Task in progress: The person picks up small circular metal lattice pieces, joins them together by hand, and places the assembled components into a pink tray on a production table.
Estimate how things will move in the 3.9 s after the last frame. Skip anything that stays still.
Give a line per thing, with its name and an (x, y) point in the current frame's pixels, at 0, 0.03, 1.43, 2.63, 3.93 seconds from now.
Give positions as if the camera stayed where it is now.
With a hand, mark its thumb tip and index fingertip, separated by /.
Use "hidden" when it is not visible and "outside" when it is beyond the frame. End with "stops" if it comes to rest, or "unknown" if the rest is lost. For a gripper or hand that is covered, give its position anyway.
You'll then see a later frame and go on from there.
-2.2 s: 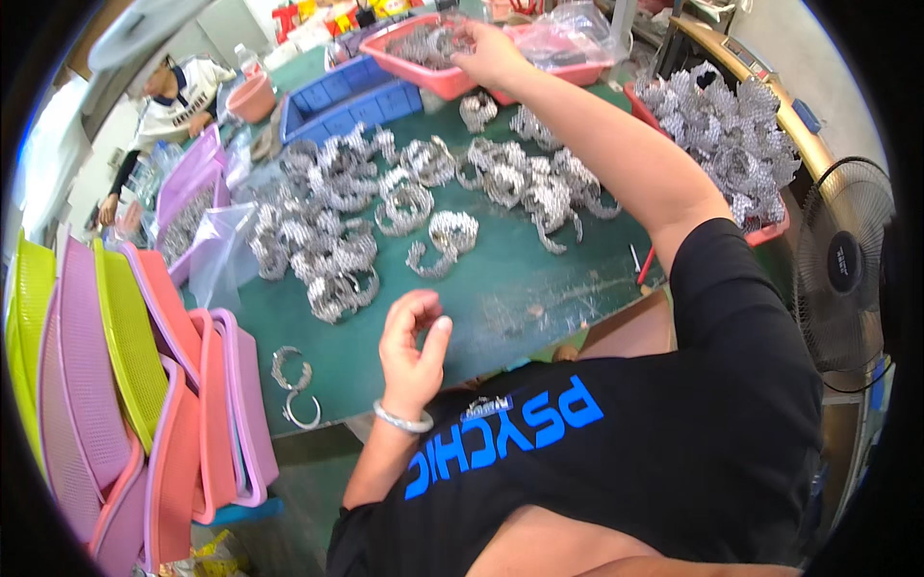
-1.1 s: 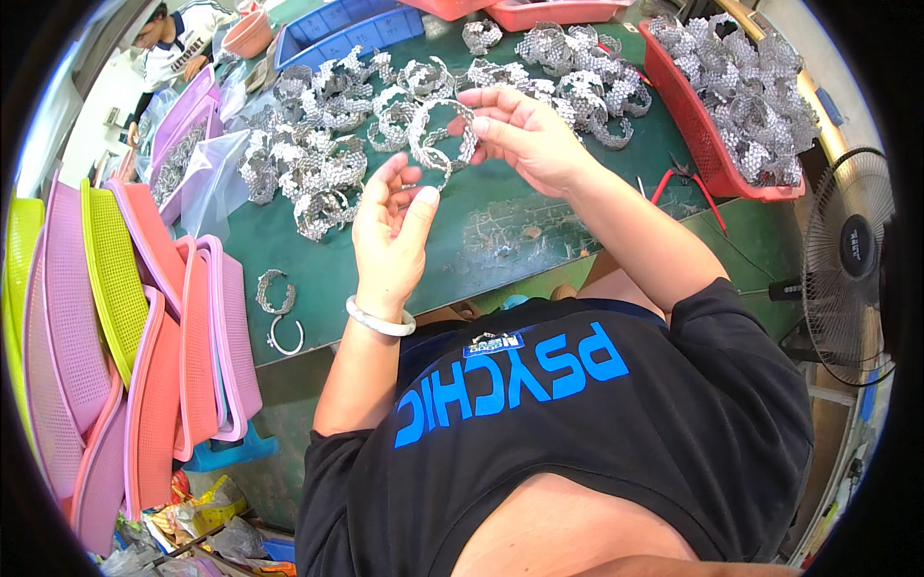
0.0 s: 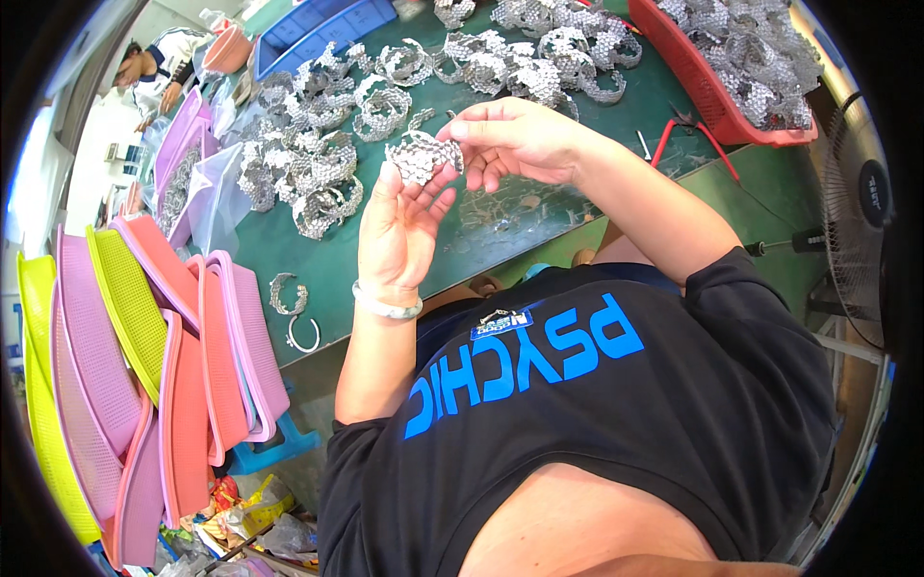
silver metal lattice cuff: (423, 156) (422, 156) (397, 159) (436, 142) (427, 158)
left hand: (379, 166)/(420, 150) (376, 166)/(420, 151) (413, 171)/(364, 162) (468, 210)/(415, 160) (460, 183)/(383, 146)
right hand: (454, 132)/(439, 148) (454, 132)/(439, 148) (454, 175)/(434, 127) (453, 163)/(443, 104) (464, 164)/(434, 114)

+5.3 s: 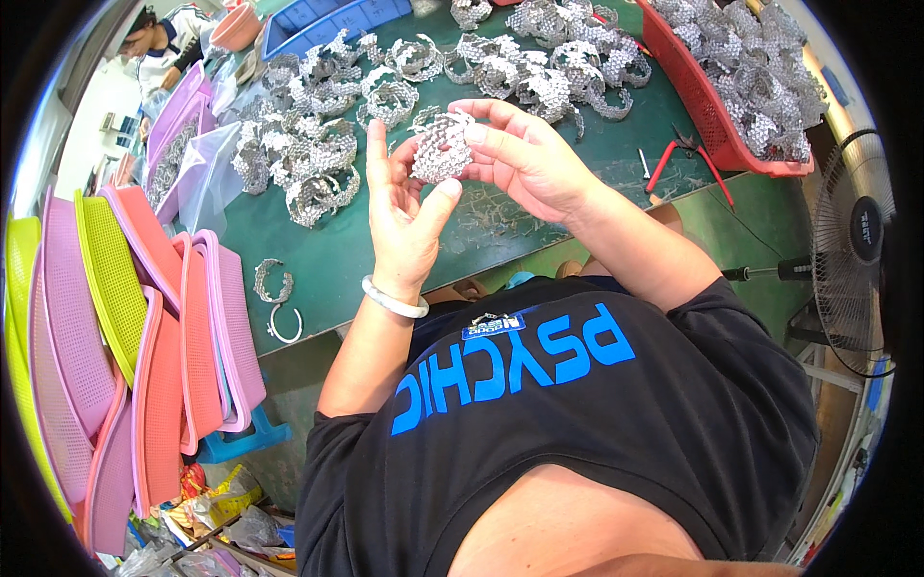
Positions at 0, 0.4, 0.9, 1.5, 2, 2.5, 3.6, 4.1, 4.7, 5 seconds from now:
silver metal lattice cuff: (440, 146) (445, 145) (443, 155) outside hidden hidden hidden hidden hidden hidden
silver metal lattice cuff: hidden hidden hidden (414, 158) (414, 158) (414, 158) (454, 172) (458, 172) (446, 133) outside
left hand: (455, 185)/(377, 125) (456, 178)/(380, 121) (457, 187)/(382, 126) (428, 222)/(404, 180) (422, 219)/(405, 188) (412, 213)/(383, 182) (484, 210)/(479, 193) (476, 205)/(473, 190) (451, 180)/(440, 149) (435, 204)/(425, 176)
right hand: (473, 128)/(453, 109) (483, 120)/(449, 111) (477, 129)/(450, 115) outside (451, 10)/outside (430, 130)/(416, 106) (459, 139)/(428, 110) (449, 136)/(427, 118) (445, 97)/(428, 87) outside

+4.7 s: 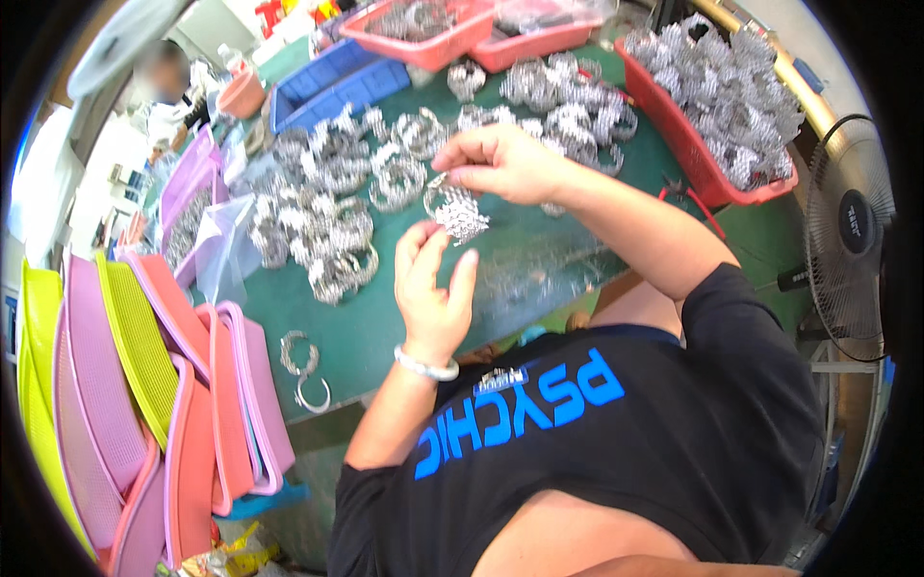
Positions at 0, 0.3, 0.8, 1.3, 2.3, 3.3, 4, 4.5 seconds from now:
silver metal lattice cuff: (458, 212) (450, 52) (424, 10) hidden hidden hidden hidden hidden
silver metal lattice cuff: (444, 204) (444, 204) (444, 204) (440, 203) (451, 252) (461, 251) stops
left hand: (465, 256)/(453, 228) (451, 278)/(440, 252) (439, 300)/(426, 277) (437, 302)/(424, 279) (479, 283)/(429, 222) (479, 280)/(436, 221) (451, 261)/(446, 232) (466, 263)/(447, 228)
right hand: (454, 178)/(437, 167) (465, 40)/(462, 38) (425, 9)/(428, 2) (449, 227)/(430, 168) (479, 269)/(449, 179) (486, 271)/(456, 187) (482, 275)/(454, 179) (490, 273)/(453, 182)

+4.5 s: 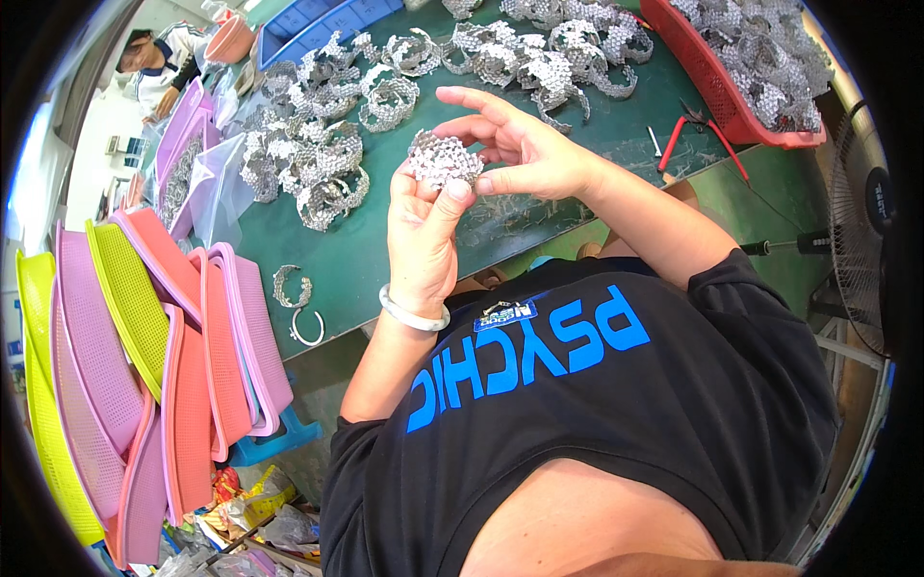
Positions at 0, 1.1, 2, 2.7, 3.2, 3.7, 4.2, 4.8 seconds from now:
silver metal lattice cuff: (443, 162) (440, 162) outside hidden hidden hidden hidden hidden
silver metal lattice cuff: (388, 102) (388, 102) (388, 102) (388, 102) (377, 109) (431, 109) (450, 163) (467, 147)
silver metal lattice cuff: hidden hidden hidden hidden hidden (437, 114) (454, 166) (470, 150)
left hand: (455, 179)/(435, 144) (410, 176)/(450, 154) (439, 203)/(449, 185) (427, 222)/(433, 202) (429, 231)/(434, 209) (429, 221)/(427, 197) (436, 172)/(417, 145) (424, 170)/(413, 155)
right hand: (482, 190)/(441, 95) (472, 182)/(438, 102) outside (402, 13)/(390, 0) (408, 113)/(392, 93) (456, 90)/(434, 56) (473, 154)/(418, 120) (479, 163)/(442, 109)

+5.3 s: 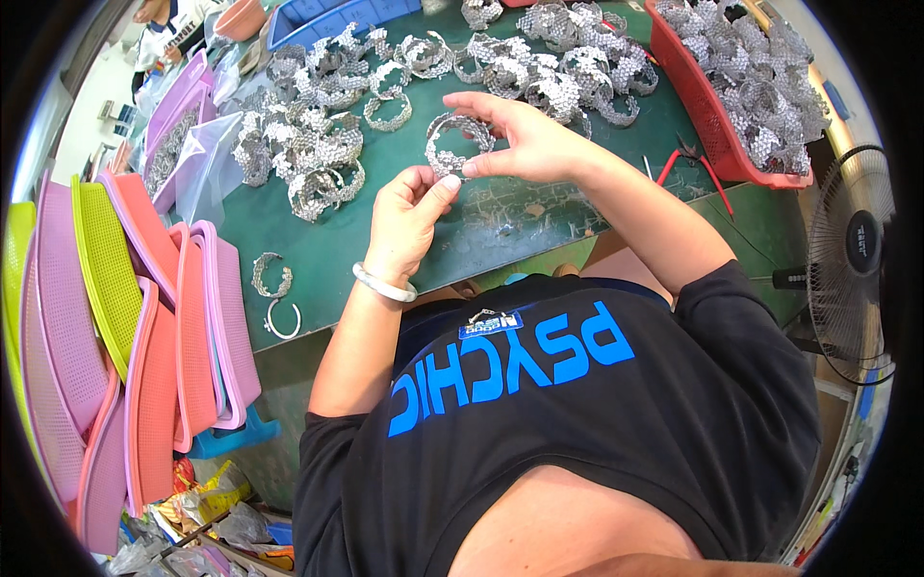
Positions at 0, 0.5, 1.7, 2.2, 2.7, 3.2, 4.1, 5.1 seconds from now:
silver metal lattice cuff: (459, 144) (459, 155) (502, 129) (493, 127) (490, 131) (487, 134) (484, 133) (471, 145)
silver metal lattice cuff: (459, 150) (458, 160) (478, 134) (475, 185) (475, 185) (475, 185) (475, 185) hidden
left hand: (453, 178)/(450, 178) (432, 168)/(438, 170) (493, 178)/(453, 131) (473, 151)/(467, 128) (457, 148)/(464, 125) (446, 145)/(466, 123) (461, 149)/(448, 125) (481, 165)/(432, 130)
right hand: (470, 171)/(445, 105) (474, 180)/(450, 114) (508, 154)/(487, 83) (500, 145)/(494, 88) (501, 145)/(496, 90) (491, 161)/(500, 93) (508, 150)/(496, 104) (488, 168)/(495, 102)

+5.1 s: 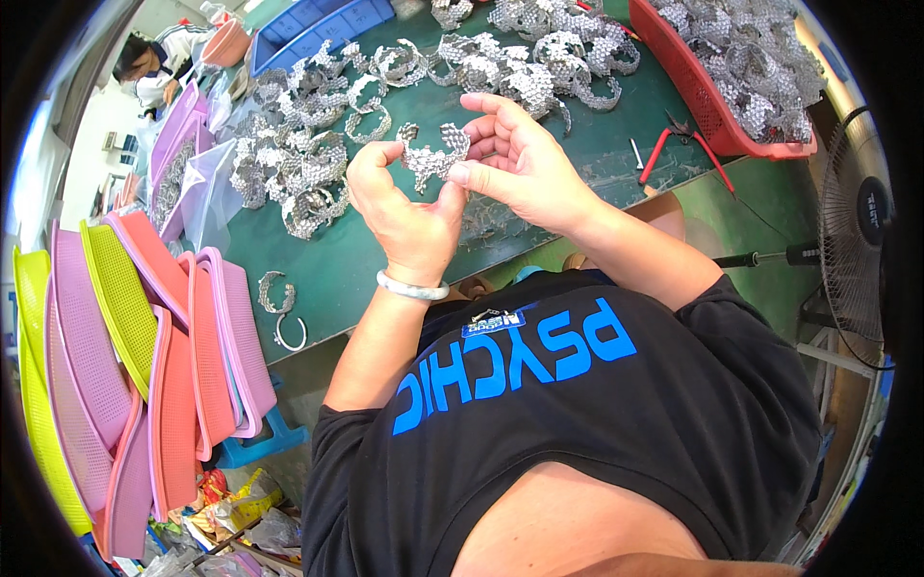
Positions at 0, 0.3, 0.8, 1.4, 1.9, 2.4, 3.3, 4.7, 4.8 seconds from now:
silver metal lattice cuff: (432, 156) (437, 158) (443, 154) (446, 154) (440, 52) outside hidden hidden hidden
silver metal lattice cuff: hidden hidden hidden hidden (444, 186) (448, 190) (427, 141) (437, 172) (435, 173)
left hand: (455, 170)/(398, 144) (460, 175)/(411, 147) (446, 178)/(394, 132) (470, 189)/(414, 131) (450, 221)/(432, 178) (447, 223)/(444, 208) (442, 192)/(430, 171) (461, 215)/(395, 167) (460, 213)/(391, 170)
right hand: (458, 174)/(461, 105) (455, 173)/(460, 103) (478, 169)/(459, 95) (482, 186)/(449, 95) (439, 66)/(435, 15) outside (436, 163)/(425, 114) (467, 205)/(440, 96) (468, 204)/(436, 96)

